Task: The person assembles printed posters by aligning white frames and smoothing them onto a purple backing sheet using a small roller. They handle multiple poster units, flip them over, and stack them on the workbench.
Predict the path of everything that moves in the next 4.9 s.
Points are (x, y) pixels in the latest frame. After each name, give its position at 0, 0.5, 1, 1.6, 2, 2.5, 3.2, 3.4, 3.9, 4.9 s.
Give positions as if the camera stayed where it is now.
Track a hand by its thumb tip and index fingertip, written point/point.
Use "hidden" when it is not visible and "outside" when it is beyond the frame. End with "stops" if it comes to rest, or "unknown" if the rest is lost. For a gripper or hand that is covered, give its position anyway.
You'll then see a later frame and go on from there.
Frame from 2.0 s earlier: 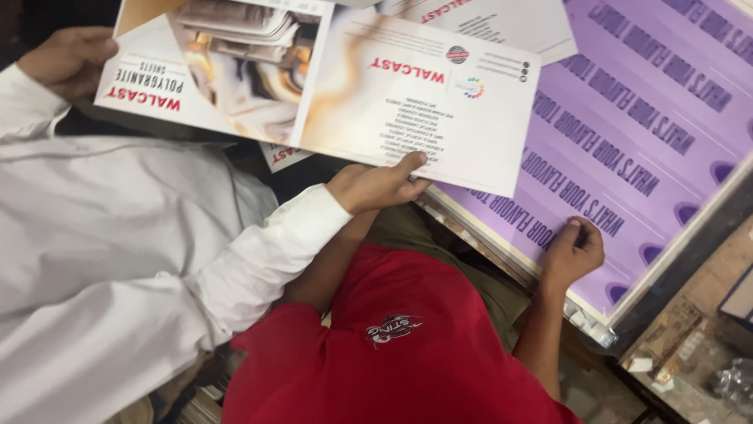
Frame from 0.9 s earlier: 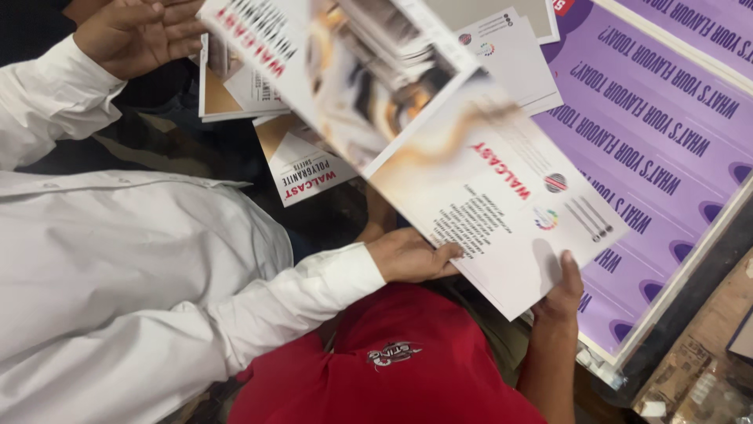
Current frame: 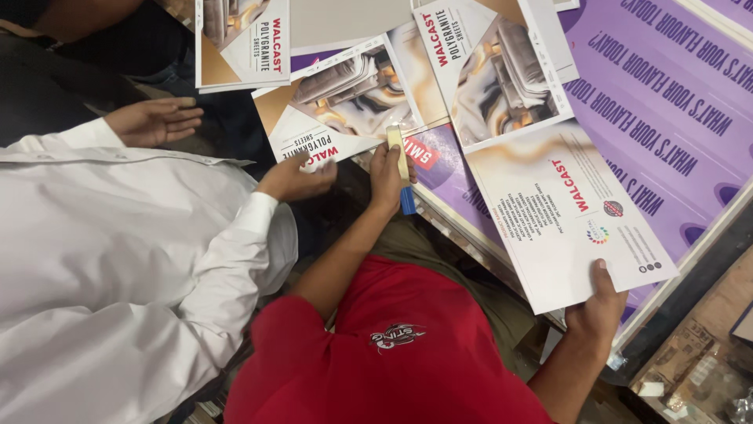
Walcast printed hardboard cover: (524, 135) (543, 137) (626, 127) outside outside outside (622, 145) (648, 152) outside (553, 110)
Walcast printed hardboard cover: (371, 94) (371, 94) (371, 94) (371, 94) (584, 169) (622, 166) (660, 169) (654, 156) (466, 163) (466, 163)
blue and cream smoothing tool: (401, 171) (416, 159) (418, 177) (421, 199) (422, 210) (450, 218) (454, 204) (441, 186) (396, 100) hidden
left hand: (398, 148)/(406, 149) (418, 153)/(416, 152) (434, 196)/(455, 193) (511, 275)/(522, 284) (473, 275)/(487, 283) (485, 186)/(484, 185) (476, 183)/(474, 182) (464, 168)/(458, 165) (410, 102)/(401, 101) (308, 7)/(309, 9)
right hand: (598, 262)/(610, 245) (627, 271)/(638, 247) (673, 297)/(663, 260) (647, 299)/(666, 275) (693, 299)/(721, 294) (656, 273)/(642, 266) (530, 274)/(533, 229) (547, 282)/(562, 232) (689, 366)/(732, 356) (616, 101)/(611, 85)

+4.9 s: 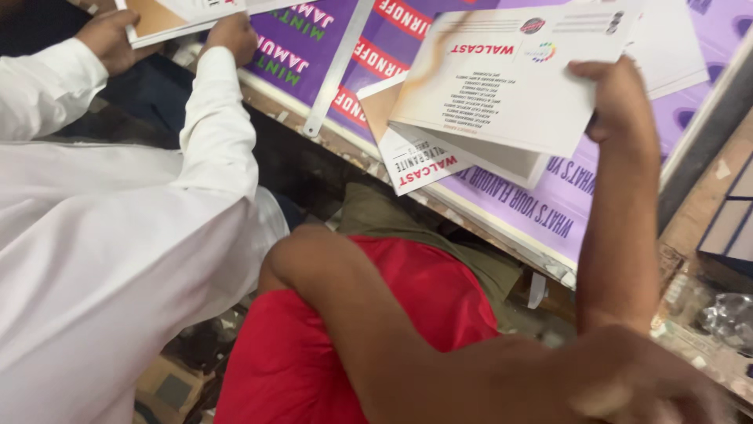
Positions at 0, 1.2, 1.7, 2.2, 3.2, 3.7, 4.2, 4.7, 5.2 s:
Walcast printed hardboard cover: (506, 82) (511, 111) (510, 106) (525, 107) (498, 103) (501, 111) (505, 116) (505, 115) (547, 148)
blue and cream smoothing tool: hidden hidden (514, 2) (570, 42) (627, 92) (572, 109) (478, 27) outside outside
left hand: (253, 26)/(254, 27) (456, 50)/(459, 44) (447, 65)/(454, 57) (451, 88)/(468, 75) (577, 137)/(594, 128) (490, 180)/(503, 182) (428, 69)/(424, 46) (448, 59)/(437, 68) (478, 81)/(484, 83)
right hand: (570, 62)/(563, 48) (568, 128)/(597, 105) (568, 129)/(595, 111) (569, 130)/(596, 112) (530, 184)/(574, 182) (527, 194)/(566, 178) (531, 190)/(560, 175) (544, 175)/(552, 181) (592, 195)/(593, 182)

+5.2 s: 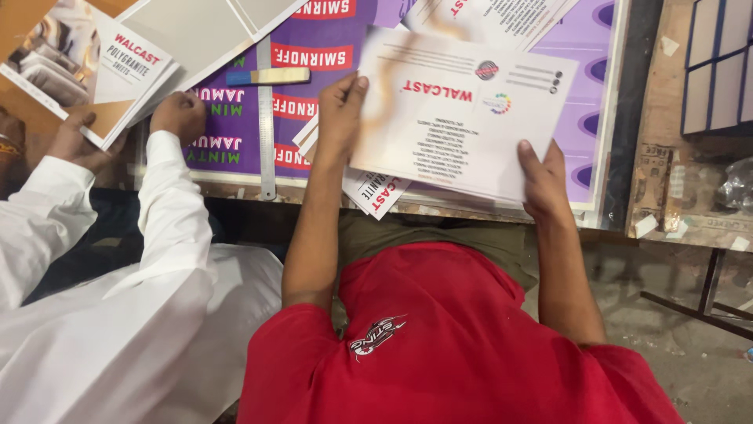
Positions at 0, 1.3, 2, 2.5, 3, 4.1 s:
Walcast printed hardboard cover: (461, 115) (583, 124) (577, 119) (603, 116) (612, 118) (463, 100)
Walcast printed hardboard cover: (218, 26) (395, 61) (474, 35) (489, 27) stops
folded Walcast Polygranite cover: (88, 68) (88, 68) (88, 68) (402, 99) (310, 44) (297, 47)
left hand: (366, 79)/(376, 76) (253, 152)/(249, 136) (338, 174)/(361, 160) (333, 142)/(331, 118) (279, 94)/(276, 71) (413, 119)/(400, 120)
right hand: (523, 144)/(523, 128) (611, 185)/(635, 170) (594, 184)/(634, 173) (621, 175)/(649, 173) (644, 182)/(670, 163) (474, 249)/(460, 235)

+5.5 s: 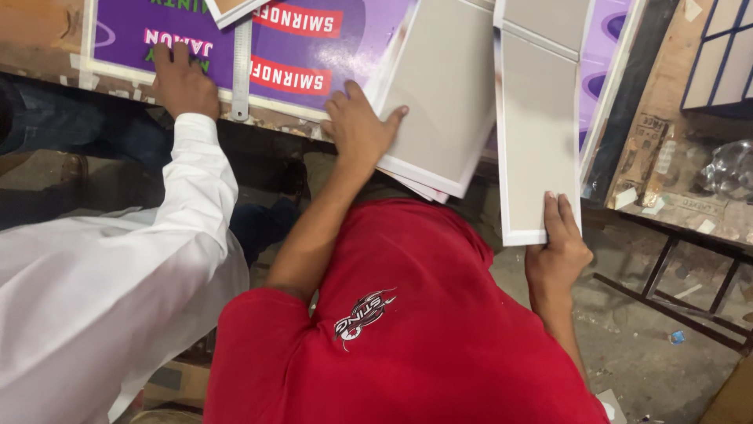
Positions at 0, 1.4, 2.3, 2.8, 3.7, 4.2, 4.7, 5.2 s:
Walcast printed hardboard cover: (541, 71) (559, 54) (576, 18) stops
Walcast printed hardboard cover: (441, 82) (387, 71) (400, 69) (390, 42) outside outside outside outside
steel ruler: (242, 68) (242, 68) (228, 52) (243, 78) (271, 15) stops
left hand: (402, 113)/(349, 86) (349, 122)/(336, 104) (247, 82)/(226, 66) (256, 40)/(240, 24) outside unknown
right hand: (542, 221)/(550, 194) (536, 200)/(541, 166) (466, 176)/(486, 150) (426, 126)/(457, 90) (463, 130)/(487, 94) (436, 156)/(457, 84) (437, 142)/(460, 83) (428, 157)/(449, 96)

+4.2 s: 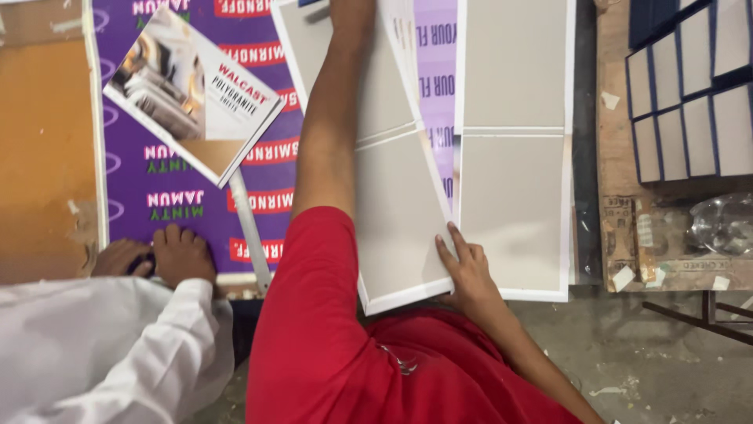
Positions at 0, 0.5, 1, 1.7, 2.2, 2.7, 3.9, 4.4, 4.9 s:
Walcast printed hardboard cover: (386, 139) (374, 137) (378, 182) (393, 176) (399, 182) (379, 181) (395, 207) (393, 206) (404, 209)
blue and cream smoothing tool: (338, 146) (357, 137) (376, 129) (375, 117) (379, 132) (404, 214) (308, 169) (331, 261) (355, 273)
right hand: (439, 304)/(435, 236) (435, 291)/(437, 236) (431, 307)/(432, 248) (432, 290)/(431, 236) (428, 279)/(435, 237) (430, 274)/(464, 230) (449, 285)/(423, 266) (447, 283)/(421, 263) (449, 259)/(449, 228)

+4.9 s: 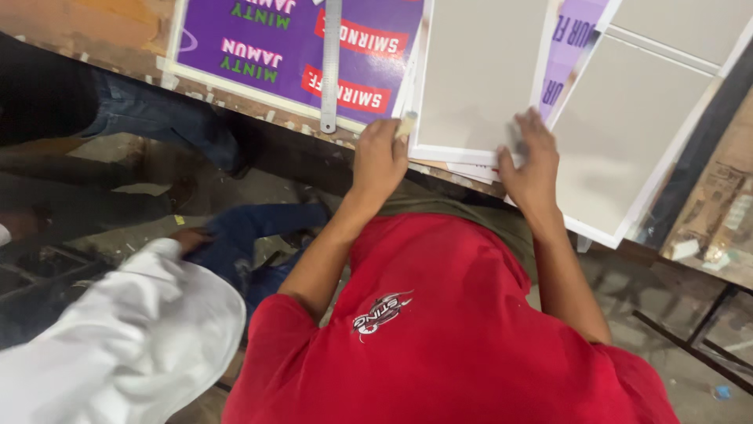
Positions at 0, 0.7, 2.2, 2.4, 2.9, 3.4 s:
Walcast printed hardboard cover: (485, 71) (492, 54) (576, 112) (572, 110) (562, 105) (563, 125)
blue and cream smoothing tool: (404, 130) (416, 136) (519, 124) (516, 122) (466, 55) hidden
left hand: (398, 141)/(398, 126) (420, 144)/(415, 135) (508, 140)/(522, 112) (508, 130)/(520, 104) (456, 69)/(463, 37) outside
right hand: (500, 152)/(515, 119) (548, 124)/(569, 86) (681, 265)/(699, 248) (681, 265)/(692, 249) (676, 261)/(683, 249) (681, 270)/(687, 267)

